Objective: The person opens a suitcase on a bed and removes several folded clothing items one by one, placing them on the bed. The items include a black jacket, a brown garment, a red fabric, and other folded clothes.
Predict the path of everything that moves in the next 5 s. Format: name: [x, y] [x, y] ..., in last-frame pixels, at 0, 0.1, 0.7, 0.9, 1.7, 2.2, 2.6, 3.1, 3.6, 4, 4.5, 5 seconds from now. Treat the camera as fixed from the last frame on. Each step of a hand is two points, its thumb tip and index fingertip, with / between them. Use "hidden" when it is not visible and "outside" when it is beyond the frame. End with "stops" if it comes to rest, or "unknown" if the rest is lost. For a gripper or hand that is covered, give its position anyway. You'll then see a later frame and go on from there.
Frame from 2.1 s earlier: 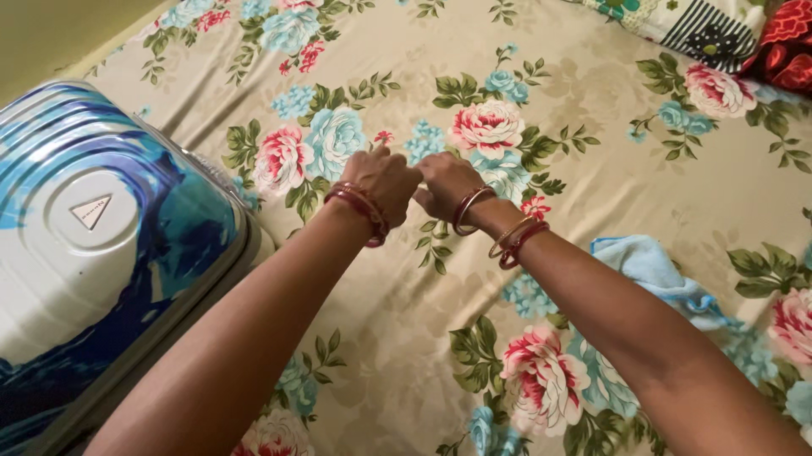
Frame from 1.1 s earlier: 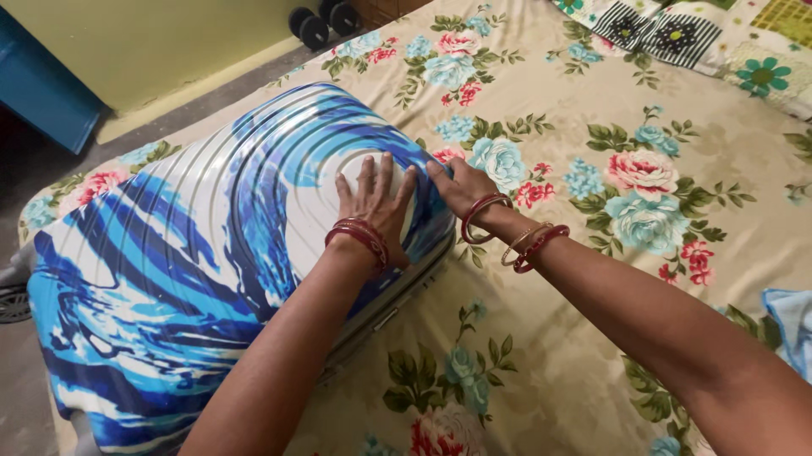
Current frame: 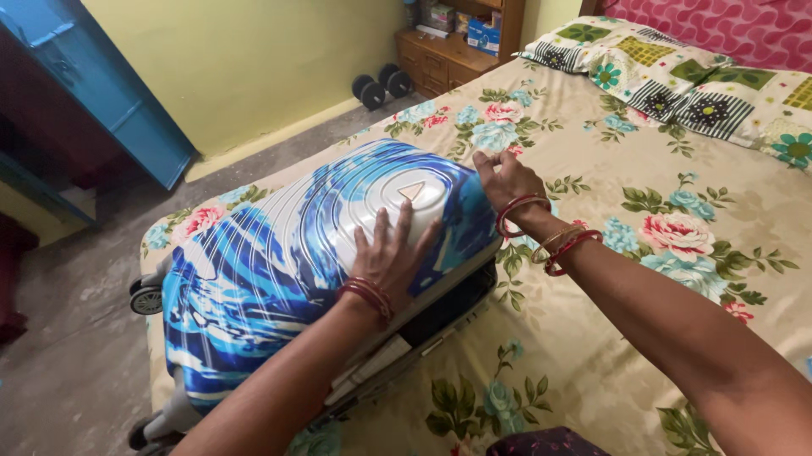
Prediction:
blue and white hard-shell suitcase: [317, 272] [309, 265] [273, 231] [289, 211] [270, 156] [277, 159] [283, 156] [280, 147] [281, 168] [277, 173] [261, 174] [261, 174]
left hand: [410, 287]/[435, 219] [399, 280]/[418, 196] [336, 231]/[322, 159] [319, 253]/[312, 161] [233, 134]/[237, 105] [232, 111]/[232, 88] [238, 123]/[220, 88] [294, 165]/[268, 135] [321, 192]/[300, 165] [316, 188]/[298, 167] [279, 212]/[264, 186] [226, 207]/[222, 211]
right hand: [478, 156]/[493, 167] [465, 142]/[485, 151] [387, 130]/[427, 107] [394, 111]/[435, 93] [375, 59]/[392, 43] [380, 118]/[407, 80] [384, 112]/[396, 102] [389, 105]/[391, 105] [383, 114]/[385, 111] [375, 116]/[379, 120] [383, 147]/[408, 143] [398, 147]/[401, 142]

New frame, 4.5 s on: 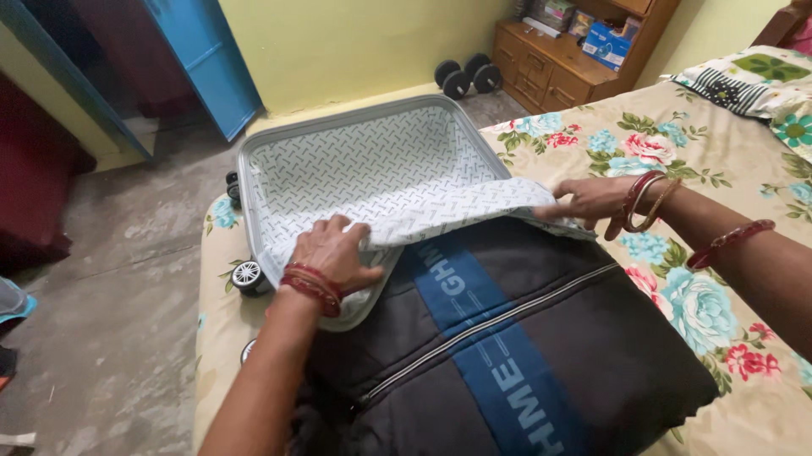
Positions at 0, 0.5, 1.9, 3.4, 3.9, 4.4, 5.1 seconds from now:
left hand: [383, 274]/[367, 226] [316, 257]/[307, 257] [388, 246]/[355, 214] [417, 286]/[377, 232] [412, 290]/[376, 237] [421, 289]/[385, 240] outside/[608, 360]
right hand: [543, 212]/[562, 204] [566, 217]/[564, 207] [445, 181]/[447, 148] [462, 253]/[462, 203] [539, 283]/[541, 219] [541, 305]/[549, 244] [642, 344]/[643, 337]

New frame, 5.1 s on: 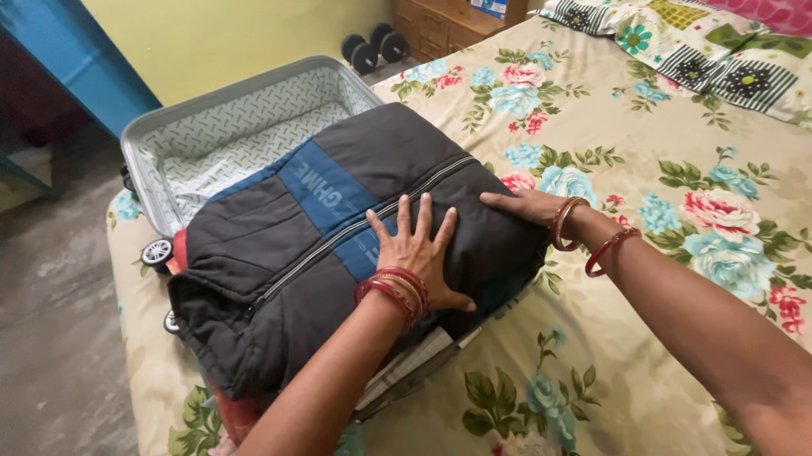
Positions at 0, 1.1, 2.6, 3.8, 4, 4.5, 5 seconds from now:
black jacket with blue stripe: [355, 247] [359, 237] [357, 223] outside outside outside outside
left hand: [472, 312]/[450, 208] [492, 227]/[517, 190] [455, 234]/[501, 186] outside outside [732, 225]/[692, 228] [762, 243]/[712, 241]
right hand: [484, 198]/[501, 203] [512, 169]/[490, 204] [452, 138]/[439, 151] outside outside outside outside

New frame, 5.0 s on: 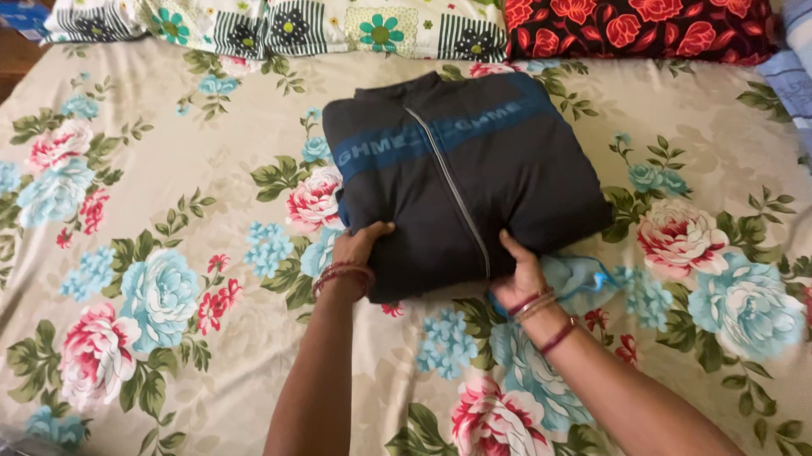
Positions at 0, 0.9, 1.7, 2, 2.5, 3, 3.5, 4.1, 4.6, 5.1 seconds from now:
black jacket with blue stripe: [463, 177] [455, 204] [433, 202] [426, 202] [427, 206] [420, 187] [409, 199] [426, 204] [452, 192] [449, 190]
left hand: [385, 225]/[368, 231] [356, 209]/[351, 214] [362, 216]/[316, 218] [344, 201]/[310, 208] [334, 212]/[309, 202] [326, 213]/[324, 208] [306, 177]/[278, 177] [344, 222]/[330, 226] [372, 204]/[319, 199] [469, 235]/[444, 184]
right hand: [502, 234]/[486, 224] [585, 209]/[565, 219] [526, 197]/[514, 207] [516, 152]/[542, 165] [525, 131]/[516, 141] [503, 112]/[490, 123] [499, 163]/[534, 147] [506, 189]/[502, 194] [534, 201]/[528, 204] [461, 217]/[468, 179]

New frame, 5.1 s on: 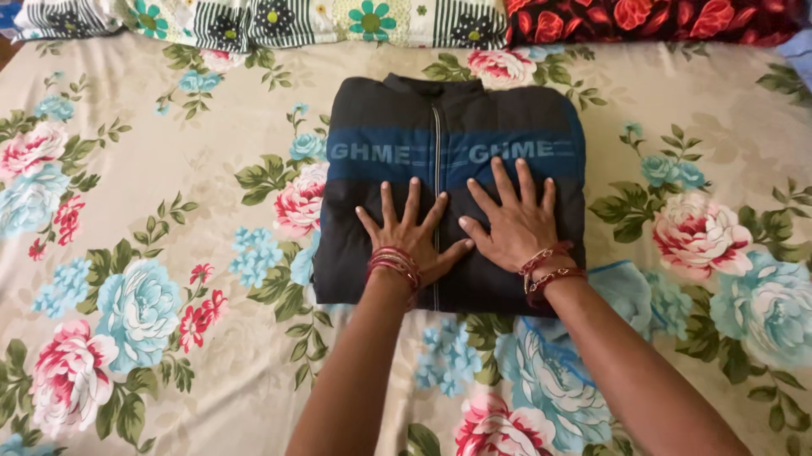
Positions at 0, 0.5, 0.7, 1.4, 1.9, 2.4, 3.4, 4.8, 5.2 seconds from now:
light blue cloth: [615, 298] [615, 298] [615, 298] [718, 348] [746, 354] stops
left hand: [472, 244]/[444, 186] [468, 251]/[436, 193] [466, 250]/[434, 193] [442, 271]/[421, 216] [391, 329]/[374, 259] outside/[182, 410] outside outside outside
right hand: [462, 222]/[470, 180] [484, 223]/[501, 178] [504, 235]/[540, 170] [754, 330]/[743, 320] [612, 263]/[607, 203] [397, 314]/[367, 257] outside outside/[85, 422] outside

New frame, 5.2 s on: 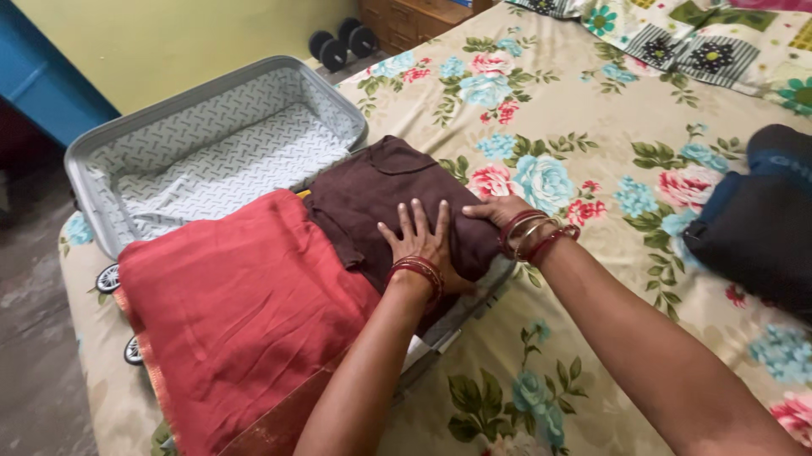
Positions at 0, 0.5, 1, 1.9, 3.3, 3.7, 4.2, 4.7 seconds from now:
folded brown garment: [400, 215] [377, 194] [448, 226] [741, 195] outside outside stops
left hand: [477, 292]/[442, 202] [354, 189]/[366, 193] [464, 235]/[464, 212] [610, 175]/[588, 152] [787, 238]/[739, 186] [767, 240]/[757, 178] [747, 237]/[756, 175] [716, 244]/[711, 195]
right hand: [469, 208]/[468, 211] [500, 160]/[470, 185] [482, 175]/[428, 182] outside/[715, 143] outside outside outside [796, 222]/outside

